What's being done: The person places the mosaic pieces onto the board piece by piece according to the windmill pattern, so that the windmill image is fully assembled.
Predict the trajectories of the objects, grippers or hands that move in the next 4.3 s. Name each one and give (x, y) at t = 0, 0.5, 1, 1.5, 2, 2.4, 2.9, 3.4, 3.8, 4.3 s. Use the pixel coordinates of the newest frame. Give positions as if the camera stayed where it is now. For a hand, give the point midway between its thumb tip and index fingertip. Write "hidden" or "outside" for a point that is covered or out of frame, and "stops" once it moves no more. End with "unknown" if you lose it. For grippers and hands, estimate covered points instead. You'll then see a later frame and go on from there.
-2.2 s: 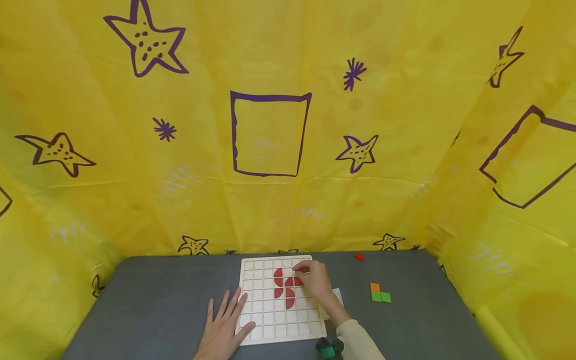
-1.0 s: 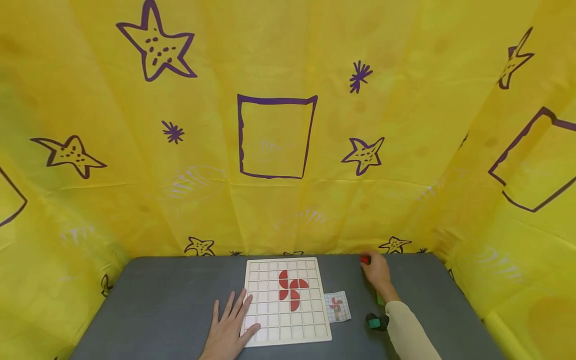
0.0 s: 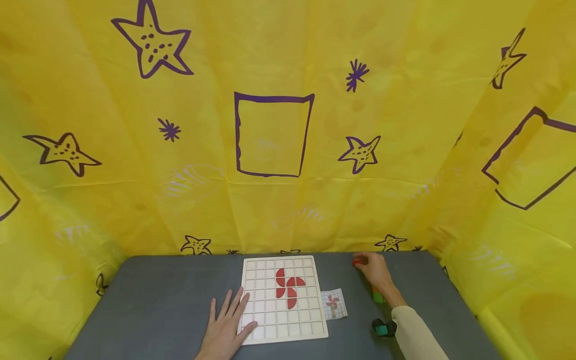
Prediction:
red quarter-circle tile: (358, 261) (349, 258) (340, 258) (329, 262) (318, 266) (306, 271) (292, 276) (284, 282) (277, 287) (271, 290)
right hand: (351, 262) (343, 261) (333, 261) (323, 263) (314, 267) (303, 270) (288, 276) (279, 282) (274, 287) (267, 289)

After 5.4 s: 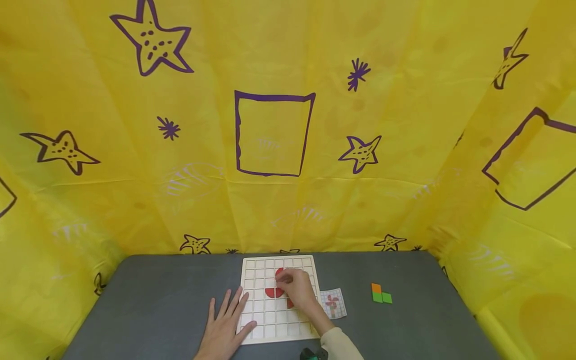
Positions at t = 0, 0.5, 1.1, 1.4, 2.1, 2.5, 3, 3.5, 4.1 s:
right hand: (272, 285) (292, 273) (319, 275) (332, 277) (373, 288) (381, 301) (382, 301) (384, 301) (381, 290)

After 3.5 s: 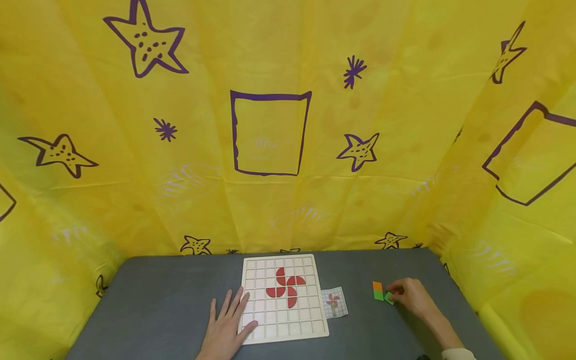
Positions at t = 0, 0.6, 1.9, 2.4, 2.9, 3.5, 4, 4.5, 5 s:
green square tile: (389, 298) (384, 289) (335, 282) (312, 289) (297, 290) (289, 293) (281, 302) stops
right hand: (385, 299) (381, 289) (332, 282) (308, 288) (293, 288) (286, 292) (278, 300) stops

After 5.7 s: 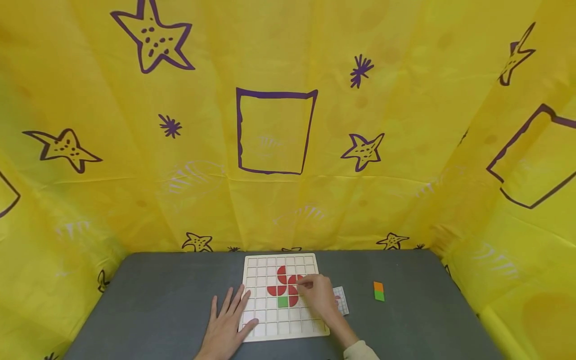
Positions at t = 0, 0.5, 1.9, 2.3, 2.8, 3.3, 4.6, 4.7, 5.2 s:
orange square tile: (378, 287) (378, 287) (377, 285) (377, 284) (377, 284) (376, 287) (346, 289) (343, 289) (328, 291)
right hand: (294, 288) (324, 276) (374, 287) (376, 287) (376, 289) (376, 284) (345, 288) (343, 288) (327, 290)

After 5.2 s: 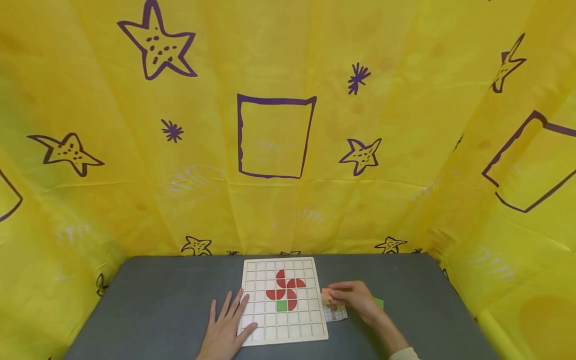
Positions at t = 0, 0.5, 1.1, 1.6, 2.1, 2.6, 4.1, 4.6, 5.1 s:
orange square tile: (327, 294) (311, 297) (292, 311) (284, 316) stops
right hand: (326, 293) (309, 296) (290, 309) (280, 316) (279, 319) (286, 311) (369, 301) (375, 307) (376, 310)

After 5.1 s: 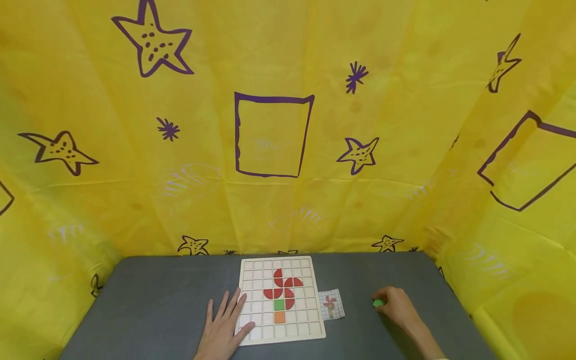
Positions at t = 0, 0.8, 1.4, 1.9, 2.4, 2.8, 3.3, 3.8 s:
green square tile: (378, 303) (373, 300) (362, 296) (355, 295) (339, 300) (319, 303) (298, 319) (284, 329)
right hand: (373, 309) (372, 299) (365, 295) (356, 295) (339, 299) (318, 301) (296, 319) (284, 328)

